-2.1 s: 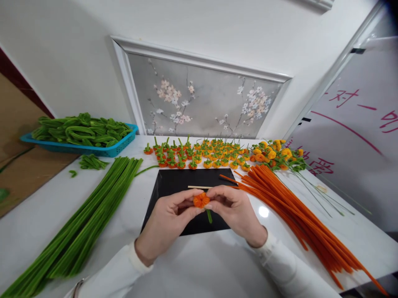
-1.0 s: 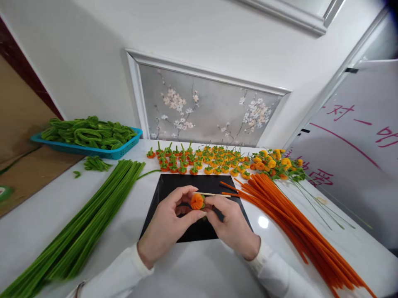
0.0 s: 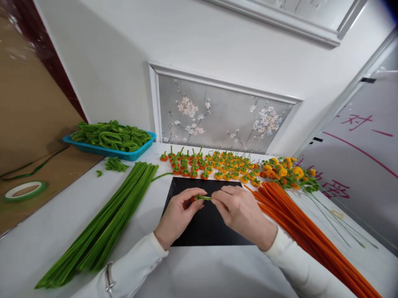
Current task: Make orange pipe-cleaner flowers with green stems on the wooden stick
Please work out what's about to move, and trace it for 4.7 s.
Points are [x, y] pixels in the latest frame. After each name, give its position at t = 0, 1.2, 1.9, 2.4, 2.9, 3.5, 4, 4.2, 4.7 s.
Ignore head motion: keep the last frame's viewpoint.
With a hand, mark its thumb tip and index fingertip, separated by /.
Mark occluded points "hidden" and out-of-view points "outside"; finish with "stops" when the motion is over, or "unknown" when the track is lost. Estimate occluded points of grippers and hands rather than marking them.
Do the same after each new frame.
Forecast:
orange pipe-cleaner flower with green stem: [200, 198] [173, 161] hidden hidden hidden hidden hidden hidden hidden
orange pipe cleaner: hidden hidden hidden hidden hidden hidden hidden [299, 222] [242, 236]
orange pipe cleaner: hidden hidden hidden hidden hidden hidden hidden [300, 227] [249, 244]
left hand: [204, 200]/[207, 193] [186, 196]/[173, 181] [190, 207]/[184, 191] [193, 194]/[187, 180] [195, 191]/[188, 177] [221, 185]/[214, 171] [220, 188]/[215, 179] [218, 186]/[215, 180] [217, 186]/[215, 185]
right hand: [215, 198]/[213, 202] [172, 156]/[175, 158] [166, 157]/[163, 155] [262, 154]/[244, 148] [257, 192]/[251, 193] [249, 188]/[243, 185] unknown

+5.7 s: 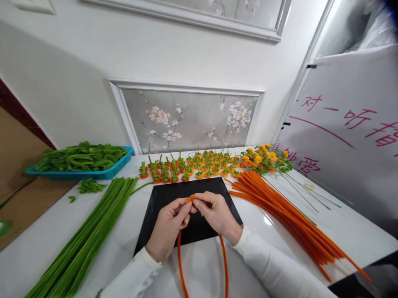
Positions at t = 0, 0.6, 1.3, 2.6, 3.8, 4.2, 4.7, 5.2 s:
orange pipe cleaner: [179, 252] [174, 257] [164, 271] outside [156, 271] [155, 269] [191, 213] [153, 263]
orange pipe cleaner: [224, 252] [225, 256] [232, 264] [259, 281] [268, 286] [269, 288] [237, 265] [269, 284]
left hand: [194, 204]/[196, 205] [191, 201]/[194, 211] [191, 205]/[192, 214] [188, 214]/[196, 211] [195, 212]/[191, 222] [196, 217]/[195, 222] [186, 216]/[194, 213] [189, 204]/[196, 227]
right hand: [196, 201]/[189, 206] [196, 202]/[188, 207] [198, 206]/[186, 209] [200, 209]/[196, 215] [200, 210]/[192, 210] [203, 211]/[198, 217] [195, 218]/[201, 219] [202, 208]/[197, 215]

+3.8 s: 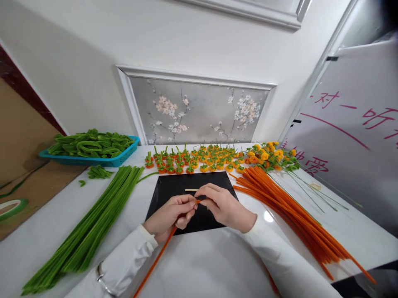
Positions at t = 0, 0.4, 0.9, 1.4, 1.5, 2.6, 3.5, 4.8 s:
thin wooden stick: [199, 190] [199, 190] [199, 190] [199, 190] [199, 190] [199, 190] [199, 190] [198, 181]
orange pipe cleaner: [160, 253] [159, 251] [195, 202] [158, 245] [159, 248] [197, 198] [215, 185] [208, 170]
orange pipe cleaner: [269, 276] [269, 277] [239, 253] [270, 274] [270, 275] [240, 249] [245, 200] [243, 221]
left hand: [199, 202]/[195, 211] [200, 206]/[198, 211] [189, 205]/[198, 203] [193, 193]/[199, 216] [195, 197]/[198, 222] [191, 201]/[197, 199] [190, 200]/[191, 209] [185, 189]/[188, 190]
right hand: [204, 201]/[196, 200] [206, 202]/[202, 207] [199, 207]/[205, 208] [206, 199]/[200, 205] [205, 200]/[199, 206] [207, 196]/[208, 202] [196, 205]/[182, 194] [224, 175]/[215, 172]

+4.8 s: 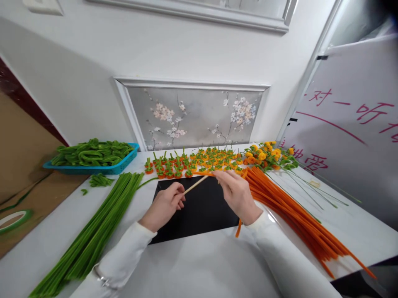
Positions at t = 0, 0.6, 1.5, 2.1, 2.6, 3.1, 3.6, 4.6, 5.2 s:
thin wooden stick: [194, 185] [191, 195] [191, 208] [205, 217] [188, 188] [186, 213] [194, 222] [187, 211] [198, 215]
orange pipe cleaner: [205, 174] [207, 188] [217, 196] [207, 203] [209, 210] [211, 205] [196, 210] stops
orange pipe cleaner: [241, 222] [237, 223] [233, 233] [232, 222] [236, 260] [255, 276] [258, 275] [256, 277] [275, 263]
left hand: [185, 193]/[187, 194] [188, 202]/[188, 201] [193, 209]/[191, 220] [198, 215]/[192, 226] [187, 198]/[190, 203] [191, 210]/[189, 220] [195, 215]/[190, 225] [189, 209]/[192, 213] [191, 211]/[199, 207]
right hand: [221, 178]/[212, 175] [210, 188]/[205, 191] [204, 201]/[199, 205] [206, 204]/[204, 208] [194, 216]/[197, 222] [199, 206]/[195, 210] [197, 204]/[202, 208] [198, 206]/[197, 208] [198, 211]/[210, 222]

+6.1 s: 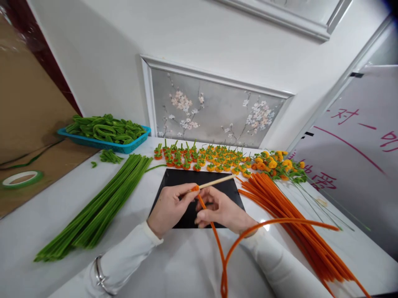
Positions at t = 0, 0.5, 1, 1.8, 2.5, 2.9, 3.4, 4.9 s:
thin wooden stick: [213, 183] [172, 147] [204, 184] [206, 198] [199, 176] [215, 206] [221, 199] [224, 213]
orange pipe cleaner: [213, 227] [199, 161] [215, 208] [215, 219] [205, 192] [207, 197] [203, 199] [212, 197]
orange pipe cleaner: [274, 222] [254, 199] [287, 249] [305, 263] [293, 244] [301, 246] [297, 191] [220, 174]
left hand: [198, 190]/[201, 191] [170, 163]/[170, 163] [197, 189]/[198, 199] [203, 205]/[201, 213] [192, 187]/[193, 190] [198, 205]/[203, 208] [200, 199]/[205, 199] [201, 202]/[210, 204]
right hand: [199, 214]/[200, 201] [210, 228]/[196, 207] [217, 184]/[221, 171] [212, 195]/[208, 197] [212, 196]/[209, 198] [212, 192]/[209, 192] [211, 199]/[213, 208] [212, 196]/[218, 207]

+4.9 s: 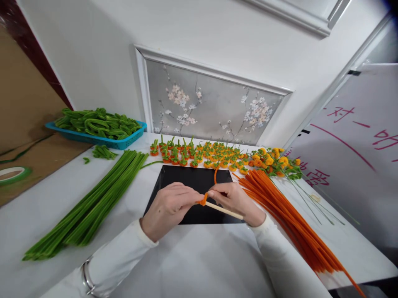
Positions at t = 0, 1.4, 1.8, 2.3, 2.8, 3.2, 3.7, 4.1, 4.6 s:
thin wooden stick: [220, 209] [160, 144] [192, 166] [187, 160] [181, 157] [204, 183] [204, 179] [200, 192] [215, 208]
orange pipe cleaner: [208, 194] [189, 168] [197, 191] [195, 184] [195, 177] [202, 206] [197, 196] [197, 196] [202, 199]
orange pipe cleaner: [217, 171] [261, 206] [257, 215] [275, 228] [276, 219] [277, 234] [279, 231] [281, 230] [243, 216]
left hand: [197, 199]/[206, 201] [164, 162]/[163, 156] [186, 179]/[187, 174] [183, 176]/[184, 169] [180, 173]/[180, 165] [196, 193]/[201, 191] [191, 190]/[197, 181] [189, 195]/[199, 194] [188, 198]/[202, 202]
right hand: [209, 193]/[214, 204] [249, 185]/[249, 195] [237, 191]/[233, 181] [211, 202]/[202, 196] [219, 192]/[210, 187] [211, 191]/[210, 184] [203, 203]/[200, 204] [205, 194]/[201, 195] [206, 192]/[206, 197]

